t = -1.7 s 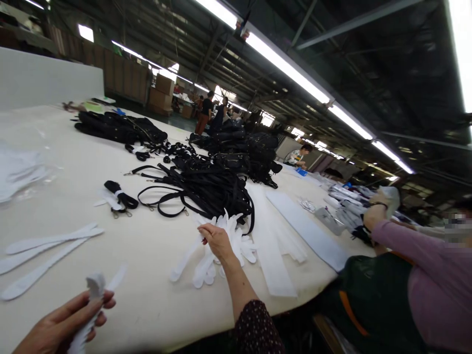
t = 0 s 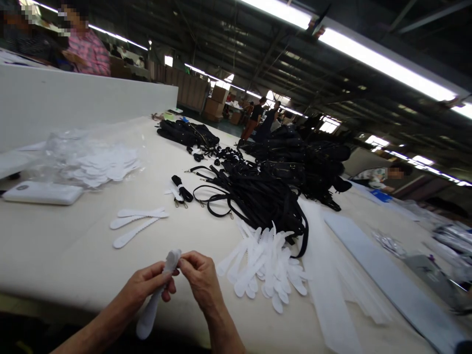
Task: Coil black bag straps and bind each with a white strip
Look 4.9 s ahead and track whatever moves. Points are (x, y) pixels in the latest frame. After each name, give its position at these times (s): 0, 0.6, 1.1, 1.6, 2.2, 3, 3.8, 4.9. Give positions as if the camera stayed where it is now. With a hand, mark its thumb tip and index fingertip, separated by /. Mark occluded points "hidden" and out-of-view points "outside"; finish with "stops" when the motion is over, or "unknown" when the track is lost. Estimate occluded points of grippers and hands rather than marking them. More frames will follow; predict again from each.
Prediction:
stack of white strips: (157, 293) (163, 280) (161, 270) (156, 299) (158, 295) (155, 294) (159, 297) (169, 280)
single white strip: hidden (184, 260) (205, 264) hidden hidden hidden hidden hidden
left hand: (173, 270)/(178, 274) (173, 270)/(178, 265) (166, 264)/(168, 265) (173, 271)/(175, 275) (176, 273)/(179, 275) (168, 268)/(173, 275) (177, 276)/(180, 281) (176, 279)/(178, 276)
right hand: (180, 258)/(174, 263) (184, 256)/(184, 263) (231, 244)/(231, 250) (218, 255)/(218, 242) (179, 267)/(180, 273) (241, 248)/(252, 233) (183, 268)/(183, 275) (182, 271)/(187, 282)

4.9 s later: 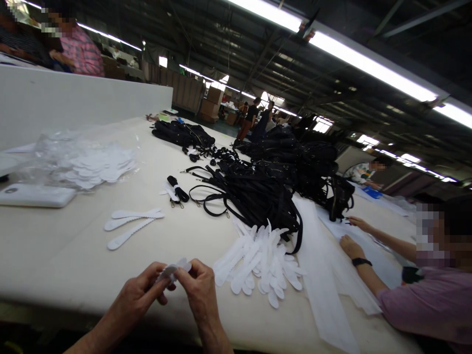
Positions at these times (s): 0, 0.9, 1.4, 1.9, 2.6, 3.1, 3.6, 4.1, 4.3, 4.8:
stack of white strips: (165, 278) (137, 290) (156, 300) (138, 292) (164, 306) (140, 291) (152, 299) (163, 287) (160, 286) (138, 299)
single white strip: (181, 267) (235, 255) hidden hidden hidden hidden hidden hidden hidden hidden
left hand: (172, 278)/(175, 274) (155, 256)/(156, 261) (173, 268)/(175, 271) (154, 262)/(157, 263) (175, 287)/(176, 290) (159, 267)/(161, 271) (167, 277)/(169, 284) (171, 286)/(172, 295) (171, 276)/(176, 281) (156, 264)/(163, 274)
right hand: (178, 269)/(183, 280) (254, 243)/(254, 242) (178, 266)/(173, 266) (256, 244)/(258, 233) (178, 272)/(179, 277) (222, 243)/(222, 250) (218, 248)/(219, 232) (174, 270)/(174, 273) (175, 267)/(177, 274) (245, 240)/(253, 225)

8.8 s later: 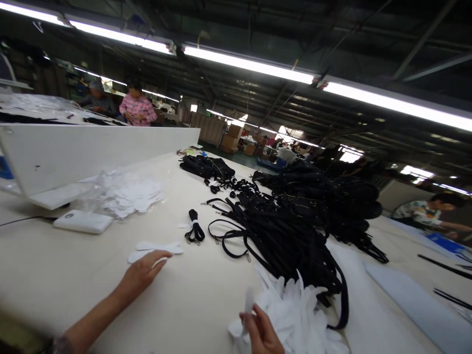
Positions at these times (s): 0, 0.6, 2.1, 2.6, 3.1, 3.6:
stack of white strips: (159, 247) (157, 245) (197, 346) outside outside outside
single white strip: (247, 313) (238, 299) stops
left hand: (166, 260)/(173, 257) (156, 248)/(159, 245) outside (187, 338)/(192, 339) (188, 353)/outside outside
right hand: (250, 312)/(250, 303) (248, 316)/(249, 300) (201, 329)/(204, 341) (197, 327)/(193, 340) (194, 330)/(197, 347) (202, 327)/(199, 327)

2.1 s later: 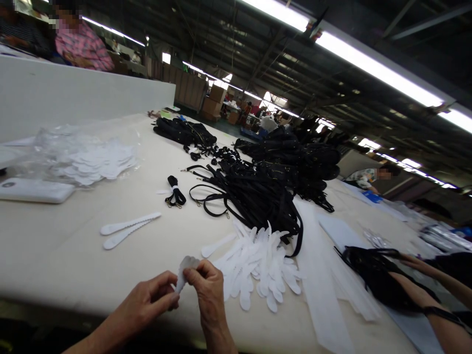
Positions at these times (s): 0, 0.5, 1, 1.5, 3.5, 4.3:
stack of white strips: (181, 279) (151, 307) (157, 310) (158, 307) (148, 301) hidden
single white strip: hidden hidden hidden (178, 279) (200, 278) hidden
left hand: (179, 294)/(177, 296) (173, 276)/(179, 276) (176, 286)/(174, 288) (172, 287)/(171, 293) (165, 275)/(166, 284) (138, 232)/(144, 230)
right hand: (186, 268)/(189, 276) (182, 268)/(179, 277) (180, 270)/(183, 281) (186, 267)/(184, 268) (216, 253)/(216, 260) (237, 241)/(243, 232)

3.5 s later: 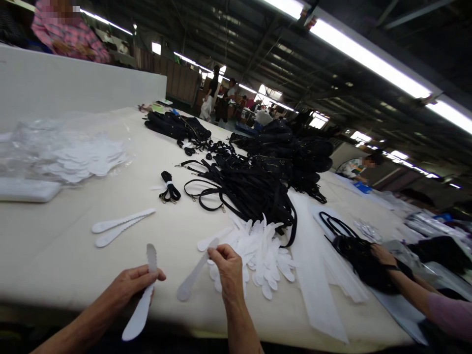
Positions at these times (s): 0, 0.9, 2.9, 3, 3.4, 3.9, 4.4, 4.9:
stack of white strips: (122, 220) (116, 216) (166, 270) (168, 277) (160, 303) (159, 306) (159, 301) (165, 280)
left hand: (162, 269)/(163, 278) (133, 228)/(139, 226) unknown
right hand: (212, 246)/(213, 253) (234, 234)/(239, 225) (178, 254)/(173, 262) (180, 255)/(177, 261) (181, 260)/(176, 266) (180, 263)/(179, 270) (176, 266)/(174, 267) (175, 271)/(169, 262)

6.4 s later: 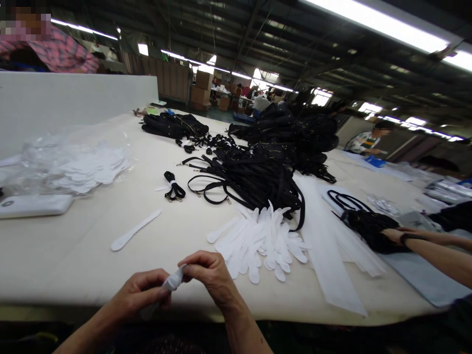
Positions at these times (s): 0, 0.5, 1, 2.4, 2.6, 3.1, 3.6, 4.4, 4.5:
stack of white strips: (165, 289) (169, 285) (177, 279) (162, 289) (161, 290) (144, 277) (147, 277) (161, 291) (160, 292)
single white strip: hidden hidden hidden hidden hidden (182, 275) (200, 290) hidden hidden
left hand: (170, 288)/(170, 294) (171, 285)/(172, 293) (170, 285)/(181, 268) (172, 270)/(177, 270) (172, 269)/(178, 266) (154, 253)/(156, 248) (155, 257)/(155, 250) (174, 269)/(178, 269) (174, 270)/(178, 271)
right hand: (182, 270)/(180, 264) (184, 264)/(186, 266) (187, 255)/(189, 260) (178, 263)/(172, 253) (176, 259)/(174, 260) (203, 239)/(203, 242) (214, 247)/(214, 244) (202, 245)/(199, 237) (181, 257)/(175, 254)

